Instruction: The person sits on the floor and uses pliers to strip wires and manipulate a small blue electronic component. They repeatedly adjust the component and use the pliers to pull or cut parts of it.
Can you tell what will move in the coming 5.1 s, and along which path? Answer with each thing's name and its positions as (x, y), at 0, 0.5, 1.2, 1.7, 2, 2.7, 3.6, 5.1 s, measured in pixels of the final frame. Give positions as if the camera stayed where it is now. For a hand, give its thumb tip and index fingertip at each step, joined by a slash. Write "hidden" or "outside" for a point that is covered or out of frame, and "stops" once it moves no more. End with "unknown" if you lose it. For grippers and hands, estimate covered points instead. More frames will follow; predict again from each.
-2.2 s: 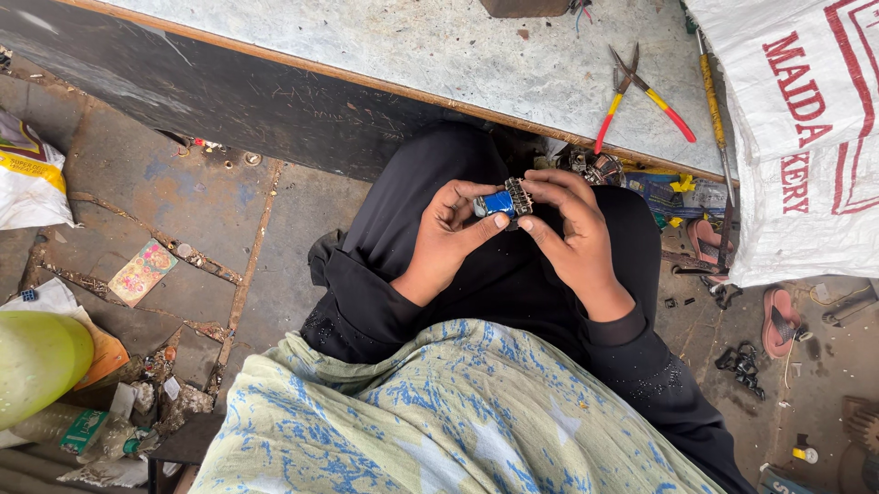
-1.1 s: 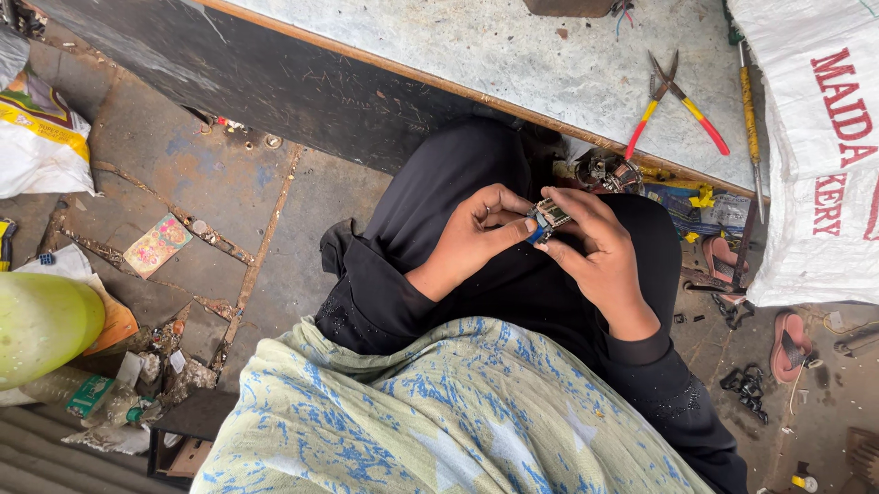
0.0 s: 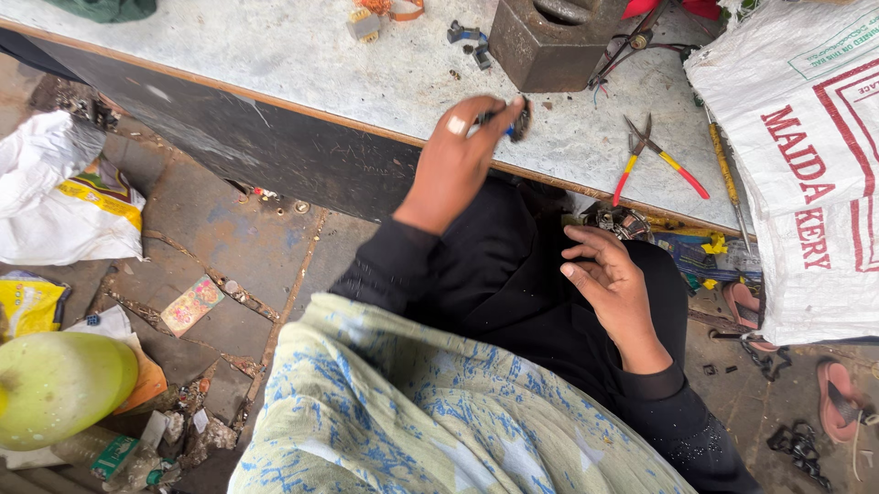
small blue electronic component: (515, 122) (506, 134) (529, 214) (526, 213) (496, 207) (485, 215) (479, 232) (473, 229)
pliers with red and yellow handles: (646, 145) (646, 145) (646, 145) (646, 145) (635, 149) (523, 249) (526, 275) (520, 280)
left hand: (492, 139)/(514, 106) (504, 148)/(505, 129) (532, 235)/(522, 206) (520, 225)/(512, 189) (486, 203)/(509, 184) (472, 208)/(499, 171) (449, 206)/(490, 196) (428, 205)/(488, 194)
right hand: (564, 268)/(568, 233) (553, 246)/(555, 217) (547, 235)/(549, 223) (592, 185)/(669, 144) (594, 210)/(666, 163) (524, 286)/(544, 234) (526, 304)/(541, 261) (518, 318)/(534, 268)

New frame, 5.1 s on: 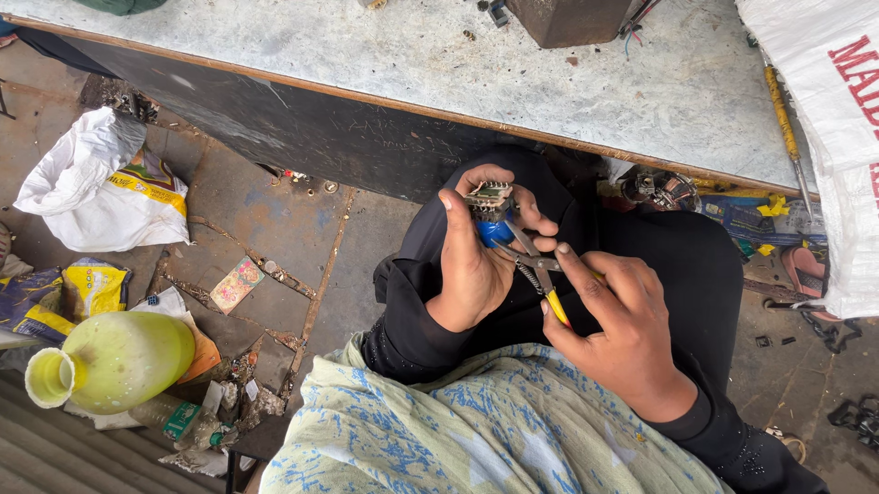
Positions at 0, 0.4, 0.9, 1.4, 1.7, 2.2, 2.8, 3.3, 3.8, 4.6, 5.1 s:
small blue electronic component: (492, 217) (499, 216) (501, 204) (523, 217) (518, 211) (521, 206) (519, 210) (510, 219) (501, 233) (505, 225) (509, 233)
pliers with red and yellow handles: (541, 266) (551, 260) (559, 257) (550, 270) (555, 275) (618, 251) (601, 261) (556, 267) (539, 271) (552, 279) (578, 279)
left hand: (443, 196)/(505, 179) (475, 238)/(491, 180) (462, 198)/(499, 166) (497, 201)/(526, 192) (460, 196)/(525, 177) (518, 203)/(524, 145) (481, 219)/(527, 172) (490, 203)/(529, 178) (473, 212)/(522, 200) (472, 203)/(523, 188) (461, 240)/(540, 197)
right hand: (548, 305)/(560, 252) (555, 302)/(569, 248) (562, 293)/(573, 241) (559, 298)/(566, 247) (558, 313)/(570, 254) (607, 291)/(632, 234) (591, 307)/(610, 242) (557, 313)/(566, 251) (548, 318)/(552, 262) (553, 318)/(549, 268) (578, 319)/(587, 253)

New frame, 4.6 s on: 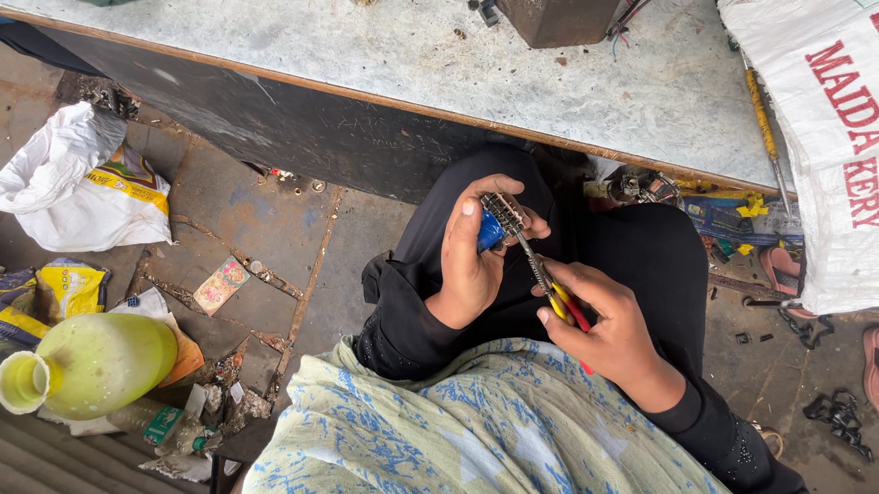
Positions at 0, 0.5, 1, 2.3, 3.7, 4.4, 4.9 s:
small blue electronic component: (497, 221) (501, 227) (512, 238) (520, 237) (519, 216) (519, 232) (515, 219)
pliers with red and yellow handles: (543, 273) (568, 272) (552, 276) (563, 268) (647, 91) stops
left hand: (465, 199)/(515, 185) (455, 233)/(531, 193) (503, 205)/(542, 223) (504, 197)/(563, 202) (506, 185)/(539, 188) (514, 192)/(554, 199) (497, 184)/(540, 186)
right hand: (543, 314)/(540, 264) (568, 313)/(577, 248) (560, 308)/(554, 258) (572, 295)/(562, 248) (532, 231)/(532, 215) (529, 238)/(535, 229) (528, 226)/(529, 214)

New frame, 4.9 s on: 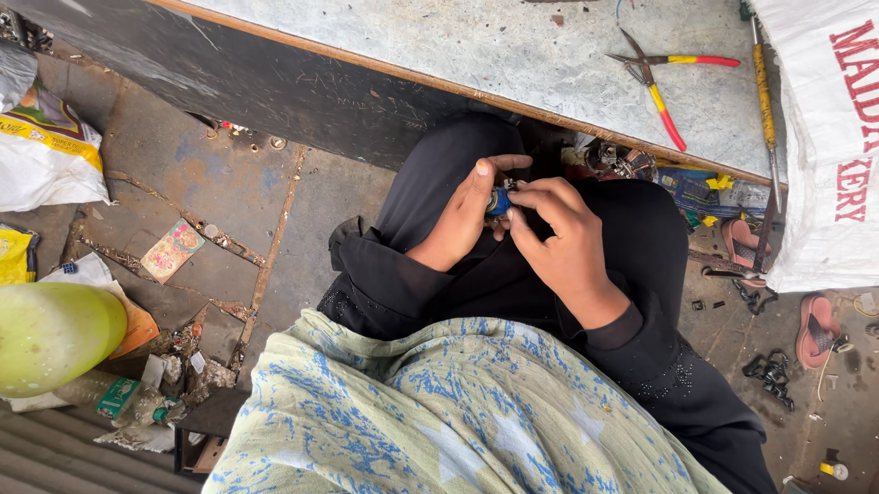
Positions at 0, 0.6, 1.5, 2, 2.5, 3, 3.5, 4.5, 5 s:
small blue electronic component: (499, 200) (513, 203) (510, 215) (508, 196) (514, 202) (513, 201) (514, 201) (531, 194) (532, 205)
left hand: (481, 162)/(525, 163) (505, 185)/(533, 168) (508, 181)/(534, 172) (494, 169)/(528, 160) (509, 187)/(519, 152) (508, 186)/(519, 148) (505, 186)/(524, 153) (521, 191)/(536, 163) (524, 195)/(544, 176)
right hand: (513, 210)/(515, 197) (519, 210)/(527, 208) (522, 207)/(520, 198) (519, 206)/(523, 197) (518, 209)/(531, 203) (522, 211)/(528, 203) (528, 206)/(532, 200) (537, 214)/(544, 189) (547, 205)/(547, 198)

